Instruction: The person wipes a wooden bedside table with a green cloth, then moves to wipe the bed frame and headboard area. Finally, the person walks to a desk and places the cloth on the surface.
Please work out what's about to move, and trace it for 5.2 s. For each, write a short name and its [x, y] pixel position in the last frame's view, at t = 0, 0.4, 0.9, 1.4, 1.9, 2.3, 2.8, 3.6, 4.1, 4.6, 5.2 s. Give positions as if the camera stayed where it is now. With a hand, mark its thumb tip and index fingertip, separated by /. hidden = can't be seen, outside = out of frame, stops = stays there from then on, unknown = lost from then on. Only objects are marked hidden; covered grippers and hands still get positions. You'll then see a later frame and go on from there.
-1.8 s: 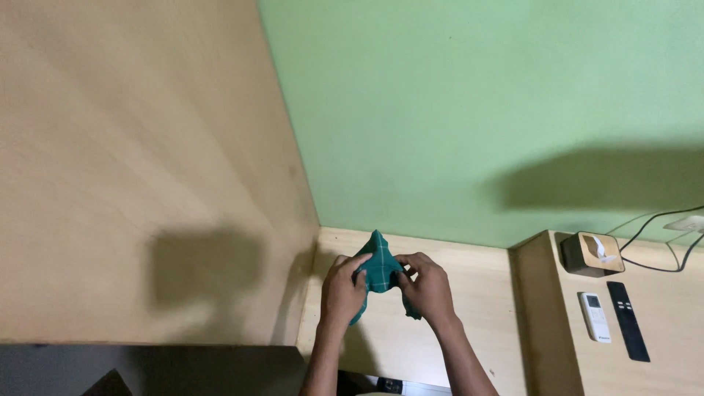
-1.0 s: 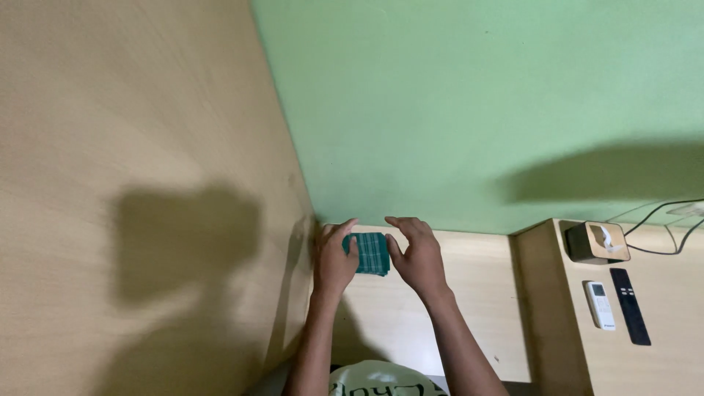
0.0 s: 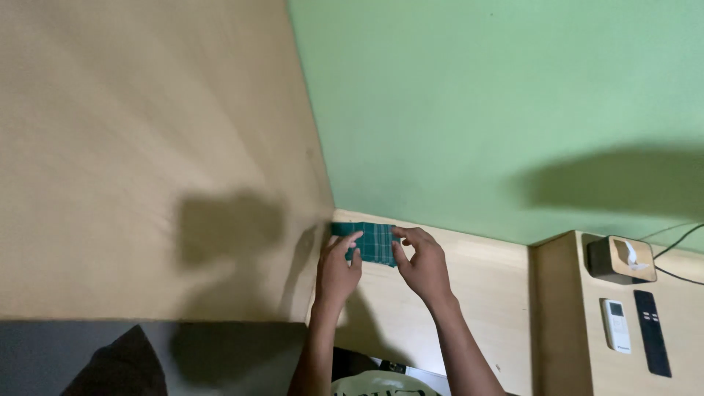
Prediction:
left hand: [357, 251]/[361, 231] [342, 271]/[344, 252] [312, 289]/[317, 268] [308, 330]/[318, 310] [341, 362]/[353, 346] outside outside outside outside outside outside
right hand: [395, 244]/[393, 229] [375, 263]/[372, 248] [324, 289]/[325, 271] [315, 341]/[320, 323] [356, 395]/[363, 376] outside outside outside outside outside outside

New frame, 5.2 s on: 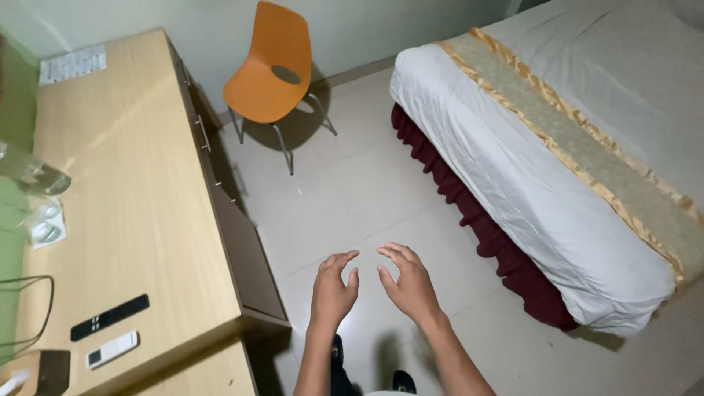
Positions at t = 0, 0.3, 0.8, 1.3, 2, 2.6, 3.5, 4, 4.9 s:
left hand: [355, 271]/[356, 252] [325, 231]/[328, 214] [321, 191]/[324, 177] [337, 135]/[338, 122] [309, 87]/[311, 75] [304, 62]/[306, 51] [312, 20]/[312, 12] outside outside
right hand: [381, 269]/[380, 250] [347, 229]/[348, 210] [341, 194]/[343, 179] [359, 133]/[360, 120] [330, 83]/[332, 69] [324, 56]/[325, 44] [330, 15]/[330, 6] outside outside

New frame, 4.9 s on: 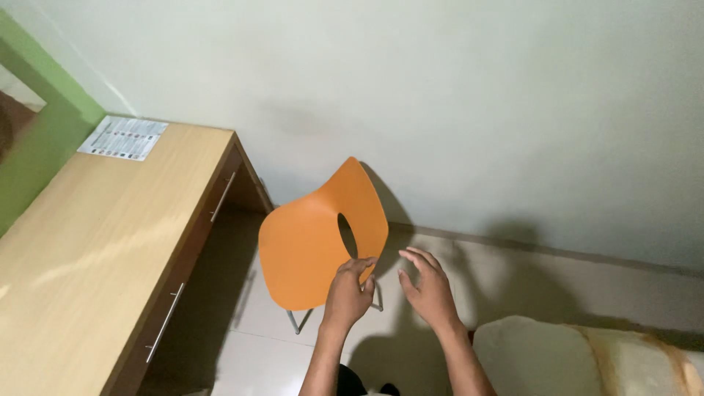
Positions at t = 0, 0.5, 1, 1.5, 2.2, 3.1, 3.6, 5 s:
left hand: [371, 279]/[373, 259] [366, 215]/[368, 198] [306, 200]/[302, 186] [291, 201]/[278, 191] [302, 230]/[286, 224] [358, 200]/[343, 199] [364, 204]/[343, 209] [370, 226]/[364, 218]
right hand: [402, 271]/[403, 251] [397, 215]/[399, 198] [336, 187]/[333, 172] [307, 176]/[296, 161] [310, 200]/[293, 190] [349, 173]/[333, 171] [360, 179]/[344, 177] [368, 207]/[358, 207]

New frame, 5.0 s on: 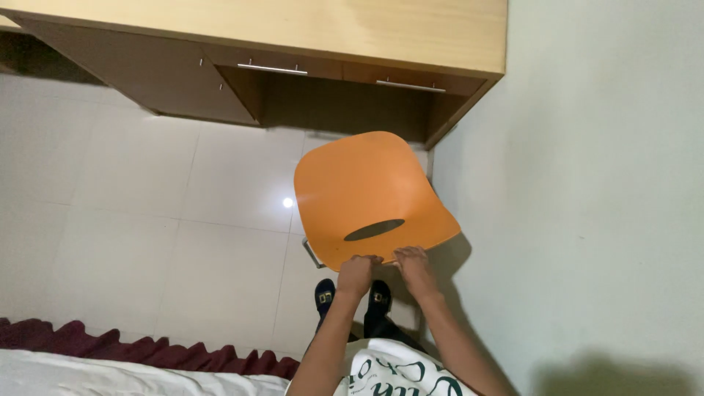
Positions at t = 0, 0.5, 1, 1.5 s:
orange plastic chair: [371, 206] [351, 174] [347, 150] [349, 123]
left hand: [369, 267]/[381, 259] [332, 219]/[342, 216] [309, 172]/[311, 172] [312, 135]/[316, 133]
right hand: [397, 264]/[395, 251] [357, 223]/[361, 214] [348, 181]/[356, 175] [354, 145]/[361, 140]

